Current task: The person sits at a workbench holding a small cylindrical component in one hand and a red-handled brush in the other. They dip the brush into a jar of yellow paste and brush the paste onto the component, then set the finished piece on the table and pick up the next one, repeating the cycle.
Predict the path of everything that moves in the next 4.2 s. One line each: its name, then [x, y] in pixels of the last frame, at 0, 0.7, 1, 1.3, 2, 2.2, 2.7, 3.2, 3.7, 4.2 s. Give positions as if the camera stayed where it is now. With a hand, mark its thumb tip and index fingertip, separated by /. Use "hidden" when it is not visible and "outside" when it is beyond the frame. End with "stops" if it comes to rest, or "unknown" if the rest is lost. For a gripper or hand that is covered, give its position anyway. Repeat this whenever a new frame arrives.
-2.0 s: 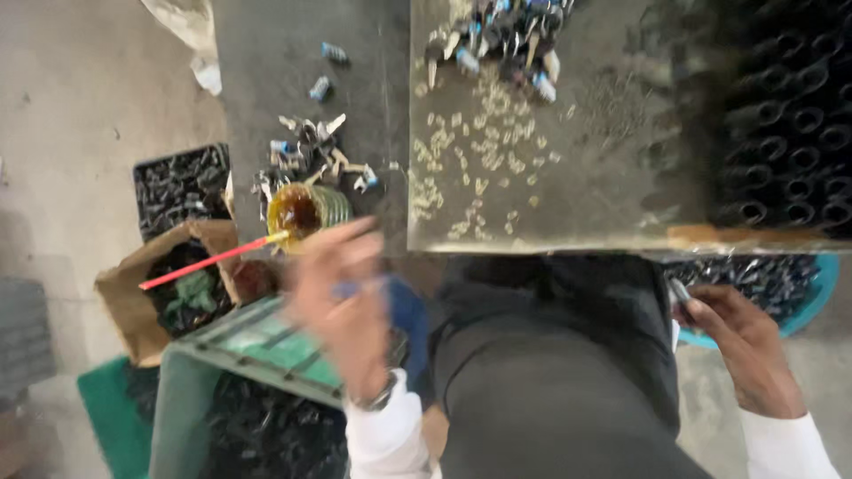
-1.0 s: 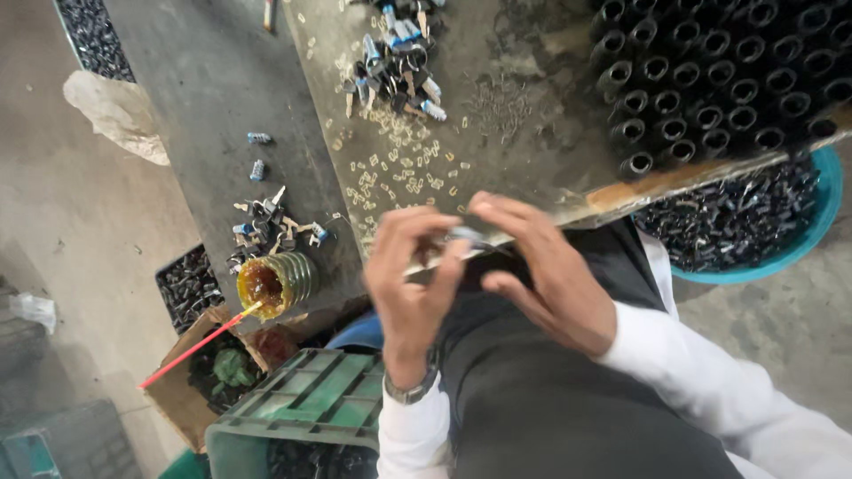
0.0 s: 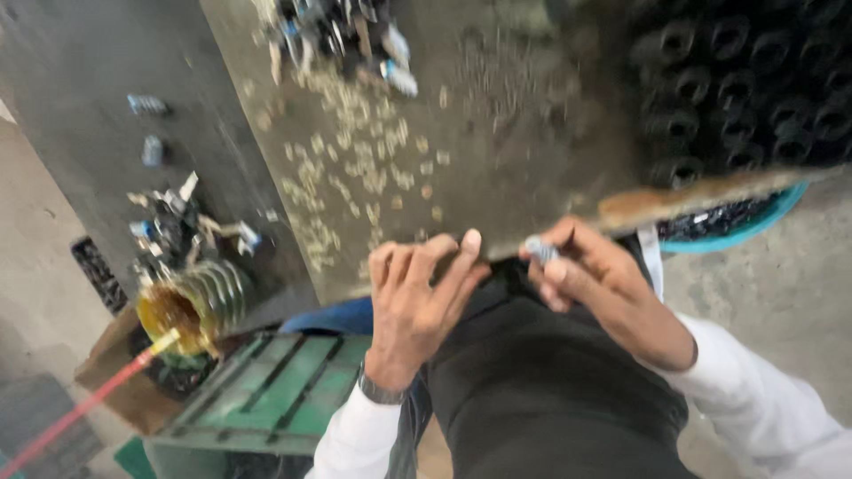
red-handled brush: [88, 404] [88, 404] [88, 404] [88, 404] [88, 404] [88, 404] [88, 404] [117, 400] [284, 416] [378, 378]
grey and blue lock cylinder with key: [541, 250] [517, 330] [488, 337] [478, 333] [480, 333] [480, 332] [486, 338] [478, 350] [470, 368] [507, 347]
left hand: [481, 268]/[475, 234] [489, 346]/[479, 340] [468, 342]/[454, 338] [459, 336]/[447, 333] [468, 338]/[456, 340] [472, 341]/[456, 338] [374, 339]/[355, 324] [106, 399]/[103, 386] [237, 459]/[266, 422] [345, 402]/[366, 381]
right hand: [553, 266]/[534, 257] [529, 333]/[531, 310] [500, 343]/[499, 321] [490, 341]/[484, 319] [502, 341]/[488, 326] [507, 338]/[492, 326] [498, 342]/[486, 324] [490, 353]/[490, 332] [490, 373]/[491, 355] [520, 357]/[537, 347]

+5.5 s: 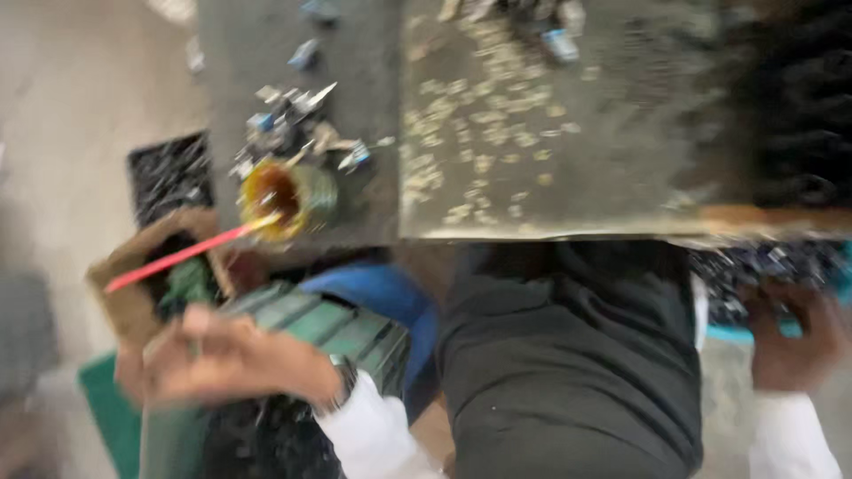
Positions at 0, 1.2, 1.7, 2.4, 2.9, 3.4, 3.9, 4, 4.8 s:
grey and blue lock cylinder with key: hidden hidden hidden [552, 301] [584, 305] [605, 326] [611, 308] [617, 292] [633, 289]
bunch of lock cylinders with keys: [526, 19] [462, 79] [450, 116] [442, 122] stops
left hand: [197, 291]/[171, 292] [508, 82]/[499, 29] [442, 106]/[447, 83] [563, 307]/[567, 293] [586, 311]/[582, 300] [600, 331]/[594, 321] [582, 245]/[580, 248] [565, 201]/[574, 175] [595, 247]/[598, 204]
right hand: [738, 275]/[761, 272] [736, 268]/[759, 249] [678, 277]/[696, 253] [548, 301]/[538, 269] [580, 309]/[569, 300] [598, 324]/[594, 317] [628, 313]/[604, 319] [618, 307]/[606, 300] [655, 286]/[623, 296]

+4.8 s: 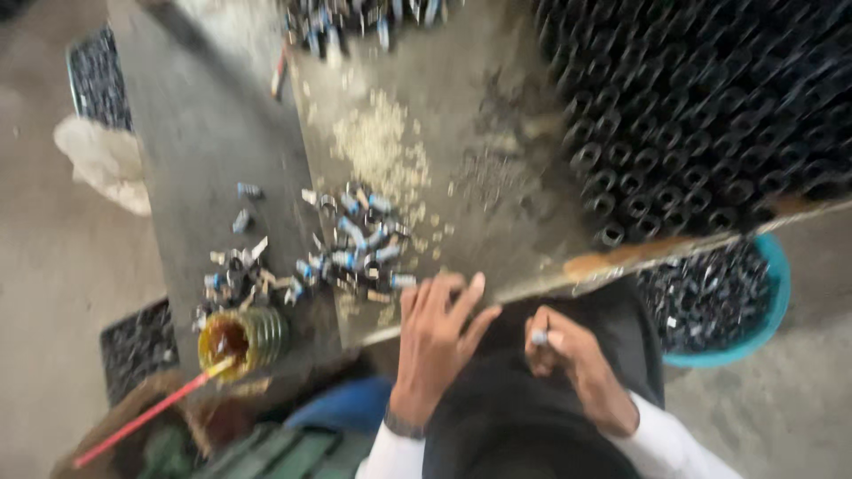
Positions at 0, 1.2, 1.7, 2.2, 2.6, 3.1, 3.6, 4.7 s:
red-handled brush: [154, 411] [154, 411] [154, 411] [154, 411] [154, 411] [154, 411] [133, 432] [377, 367]
grey and blue lock cylinder with key: [539, 338] [495, 329] [479, 321] [479, 345] [481, 339] [491, 351] [467, 352] [479, 352]
left hand: [492, 312]/[480, 279] [455, 336]/[453, 327] [455, 330]/[449, 323] [464, 350]/[457, 342] [469, 346]/[461, 338] [366, 365]/[367, 357] [115, 438]/[137, 415] [341, 369]/[359, 363]
right hand: [552, 331]/[537, 347] [500, 344]/[501, 330] [497, 325]/[488, 324] [493, 353]/[491, 347] [490, 353]/[496, 345] [497, 361]/[499, 349] [482, 361]/[476, 348] [493, 360]/[494, 353]

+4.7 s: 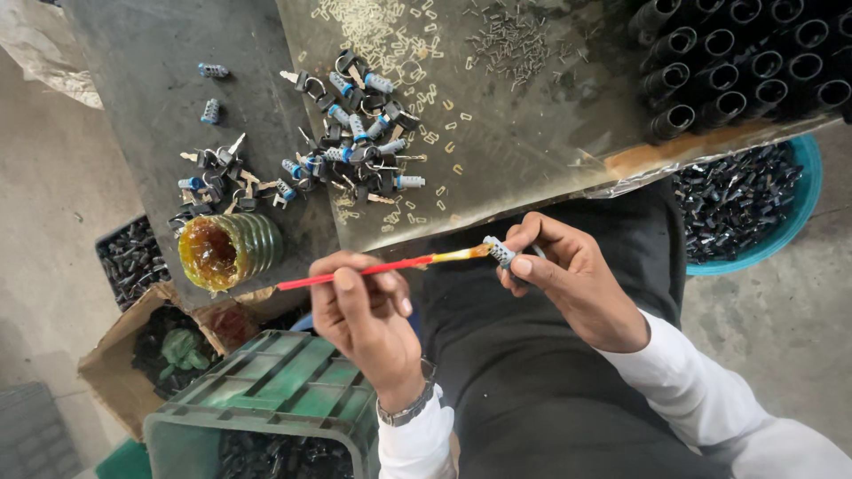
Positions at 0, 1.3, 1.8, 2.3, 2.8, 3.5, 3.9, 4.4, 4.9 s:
red-handled brush: [383, 269] [127, 317] [127, 317] [127, 317] [127, 317] [127, 317] [127, 317] [127, 317] [117, 316]
grey and blue lock cylinder with key: hidden [402, 175] [558, 256] [567, 233] [531, 245] [514, 250] [519, 253] [525, 276] [491, 286]
left hand: [341, 272]/[362, 265] [410, 176]/[398, 155] [524, 118]/[524, 75] [509, 221]/[498, 184] [502, 255]/[497, 239] [498, 256]/[488, 247] [503, 259]/[494, 251] [483, 270]/[479, 257] [98, 309]/[116, 302]
right hand: [518, 262]/[518, 254] [659, 228]/[675, 222] [553, 268]/[520, 263] [587, 245]/[545, 235] [546, 260]/[540, 249] [525, 270]/[535, 256] [532, 265]/[541, 265] [536, 267]/[542, 262] [508, 296]/[505, 272]

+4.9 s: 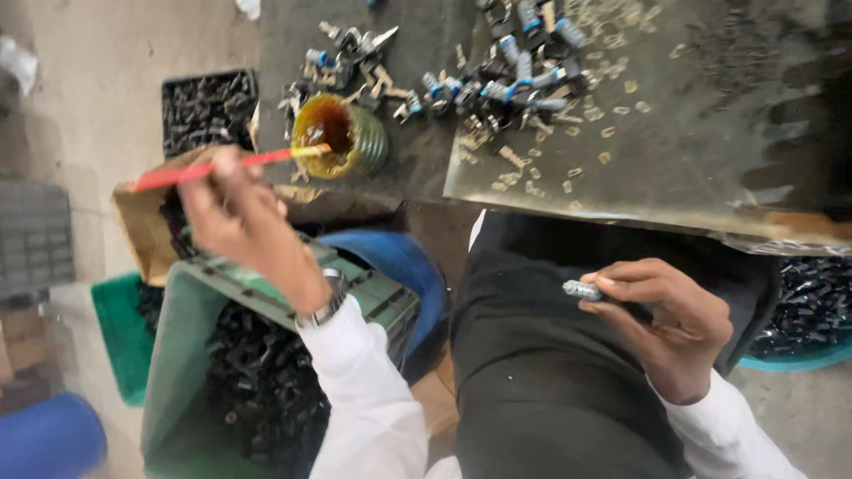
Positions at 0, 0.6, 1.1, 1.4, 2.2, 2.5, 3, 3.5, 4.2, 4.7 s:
red-handled brush: [232, 165] [493, 231] [509, 230] [513, 230] [248, 159] stops
grey and blue lock cylinder with key: [582, 290] [618, 284] [625, 278] [631, 281] hidden hidden hidden hidden hidden hidden
grey and blue lock cylinder with key: hidden hidden hidden hidden hidden hidden [688, 235] [691, 286] [672, 280] [676, 282]
left hand: [218, 151]/[230, 150] [467, 215]/[479, 216] [492, 218]/[503, 220] [494, 216]/[504, 219] [337, 174]/[314, 174] [508, 128]/[513, 91] [672, 280]/[699, 271] [732, 101]/[820, 48] [615, 178]/[674, 151] [622, 178]/[686, 150]
right hand: [594, 306]/[606, 283] [620, 303]/[649, 283] [621, 290]/[656, 278] [622, 289]/[656, 276] [802, 303]/[849, 301] [847, 294]/outside [764, 319]/[738, 246] [677, 294]/[652, 283] [657, 291]/[640, 277] [700, 291]/[646, 281]

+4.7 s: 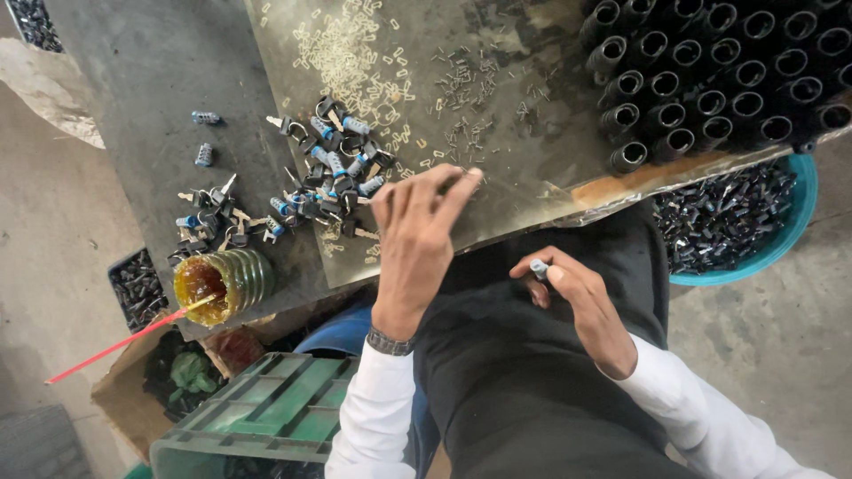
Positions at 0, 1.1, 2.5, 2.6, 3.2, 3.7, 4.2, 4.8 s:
grey and blue lock cylinder with key: [539, 269] [538, 266] [530, 272] [527, 269] [517, 274] [516, 272] [499, 260] [493, 294]
left hand: [443, 210]/[469, 172] [467, 221]/[491, 185] [501, 290]/[494, 280] [499, 290]/[494, 280] [498, 283]/[493, 274] [497, 285]/[487, 281] [485, 268]/[476, 253] [462, 300]/[461, 285]
right hand: [556, 269]/[520, 277] [555, 262]/[517, 272] [546, 276]/[512, 270] [546, 269]/[510, 260] [538, 270]/[505, 264] [535, 269]/[513, 271] [517, 259]/[495, 255] [497, 285]/[488, 284]

